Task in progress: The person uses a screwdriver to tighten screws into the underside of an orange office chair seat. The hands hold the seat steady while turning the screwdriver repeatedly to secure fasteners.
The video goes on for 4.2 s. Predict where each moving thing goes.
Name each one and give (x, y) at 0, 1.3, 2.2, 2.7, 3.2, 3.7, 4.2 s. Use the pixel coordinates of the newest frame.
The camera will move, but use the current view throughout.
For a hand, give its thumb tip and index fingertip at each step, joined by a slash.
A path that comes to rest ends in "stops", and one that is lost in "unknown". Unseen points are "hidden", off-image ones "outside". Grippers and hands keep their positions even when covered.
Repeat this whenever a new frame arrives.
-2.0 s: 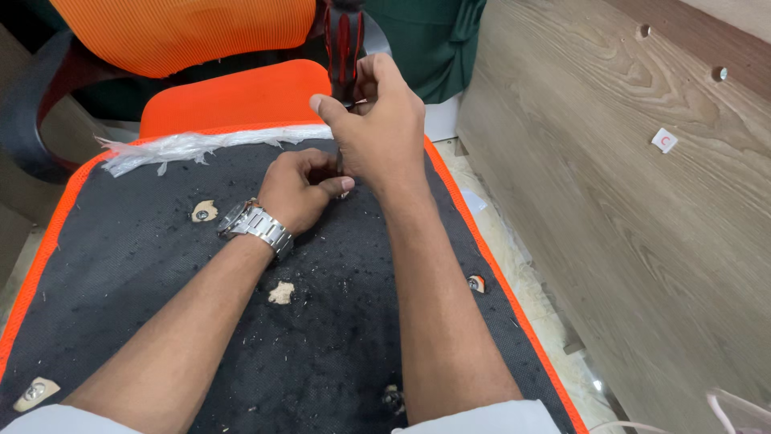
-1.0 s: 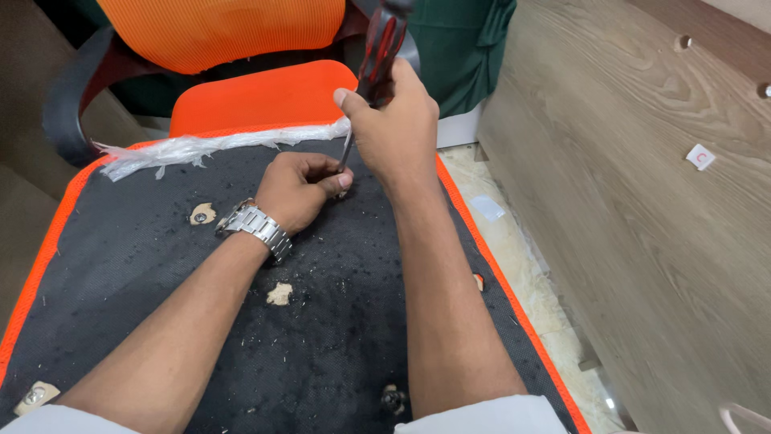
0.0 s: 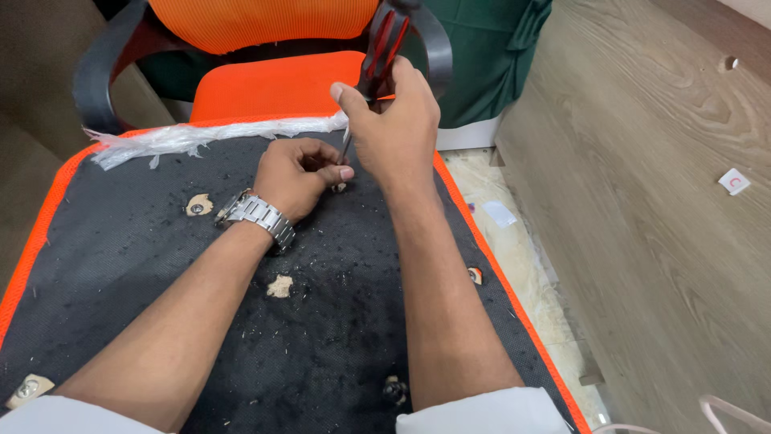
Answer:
red and black screwdriver: (371, 75) (356, 79) (355, 80) (347, 78) (360, 82) (360, 86) (359, 88)
right hand: (341, 91)/(372, 83) (346, 99)/(359, 58) (350, 105)/(352, 61) (343, 100)/(339, 78) (349, 103)/(353, 77) (346, 106)/(348, 83) (339, 104)/(339, 84)

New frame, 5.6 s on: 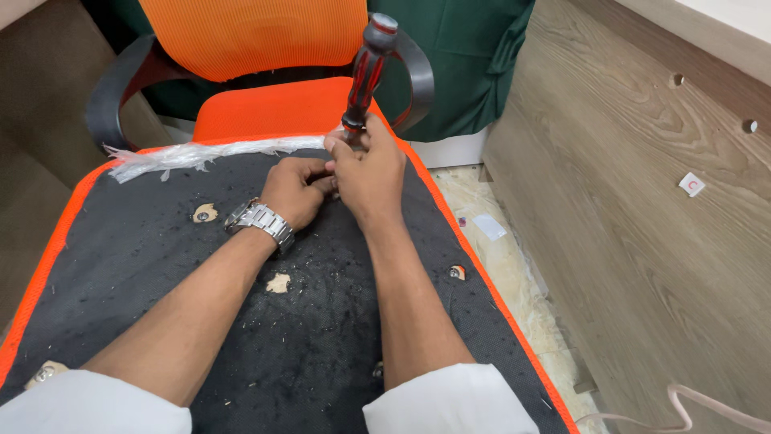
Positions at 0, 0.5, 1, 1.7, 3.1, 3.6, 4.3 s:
red and black screwdriver: (357, 108) (350, 103) (346, 112) (364, 127) (358, 108) (352, 99) (358, 113)
left hand: (336, 178)/(339, 171) (334, 179)/(339, 186) (332, 192)/(336, 191) (337, 205)/(333, 190) (337, 198)/(333, 188) (334, 193)/(327, 185) (333, 191)/(325, 181)
right hand: (330, 139)/(343, 119) (335, 120)/(336, 114) (334, 129)/(340, 126) (335, 138)/(367, 133) (332, 116)/(353, 120) (322, 110)/(340, 112) (335, 121)/(345, 99)

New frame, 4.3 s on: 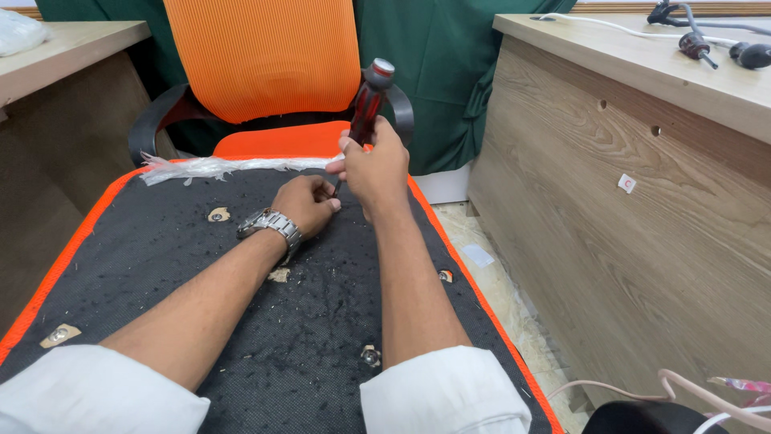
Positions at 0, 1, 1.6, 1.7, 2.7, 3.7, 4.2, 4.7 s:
red and black screwdriver: (360, 130) (380, 138) (370, 134) (369, 132) (346, 127) (351, 133) (355, 131) (347, 130)
left hand: (337, 203)/(331, 195) (332, 204)/(341, 197) (337, 206)/(341, 202) (337, 203)/(339, 196) (339, 188)/(332, 183) (339, 191)/(335, 188) stops
right hand: (343, 135)/(351, 120) (362, 141)/(377, 137) (352, 139)/(367, 126) (349, 140)/(369, 136) (336, 147)/(346, 139) (337, 149)/(349, 140) (336, 139)/(358, 126) (329, 141)/(355, 145)

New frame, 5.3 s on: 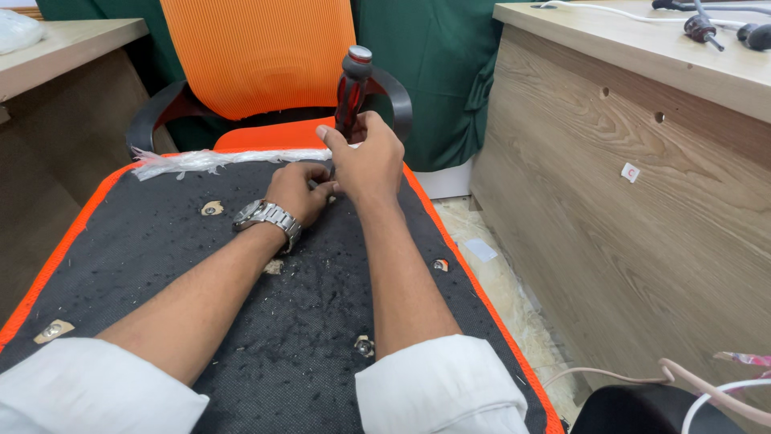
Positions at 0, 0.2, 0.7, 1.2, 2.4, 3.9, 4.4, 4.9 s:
right hand: (327, 133)/(348, 129) (335, 130)/(345, 110) (337, 120)/(348, 109) (336, 130)/(342, 116) (331, 137)/(357, 131) (347, 134)/(359, 118) (336, 123)/(358, 114) (344, 121)/(352, 115)

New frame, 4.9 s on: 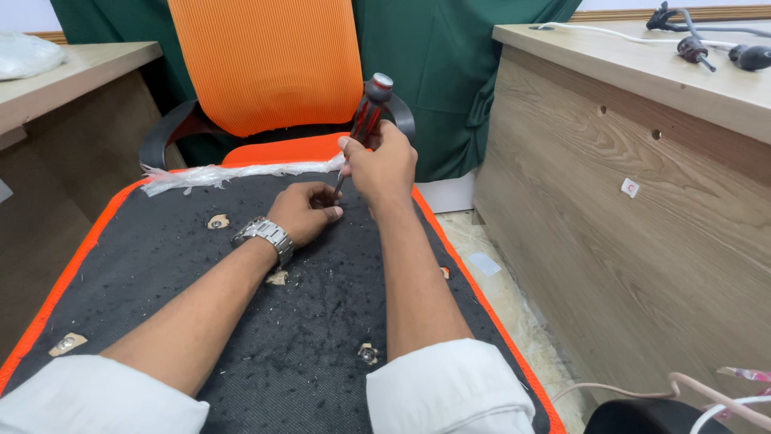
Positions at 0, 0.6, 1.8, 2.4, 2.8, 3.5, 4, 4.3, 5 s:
right hand: (346, 141)/(354, 135) (346, 149)/(359, 146) (343, 144)/(350, 124) (349, 149)/(355, 143) (341, 150)/(354, 146) (339, 141)/(362, 130) (340, 150)/(362, 147) (341, 153)/(348, 130) (332, 155)/(356, 151)

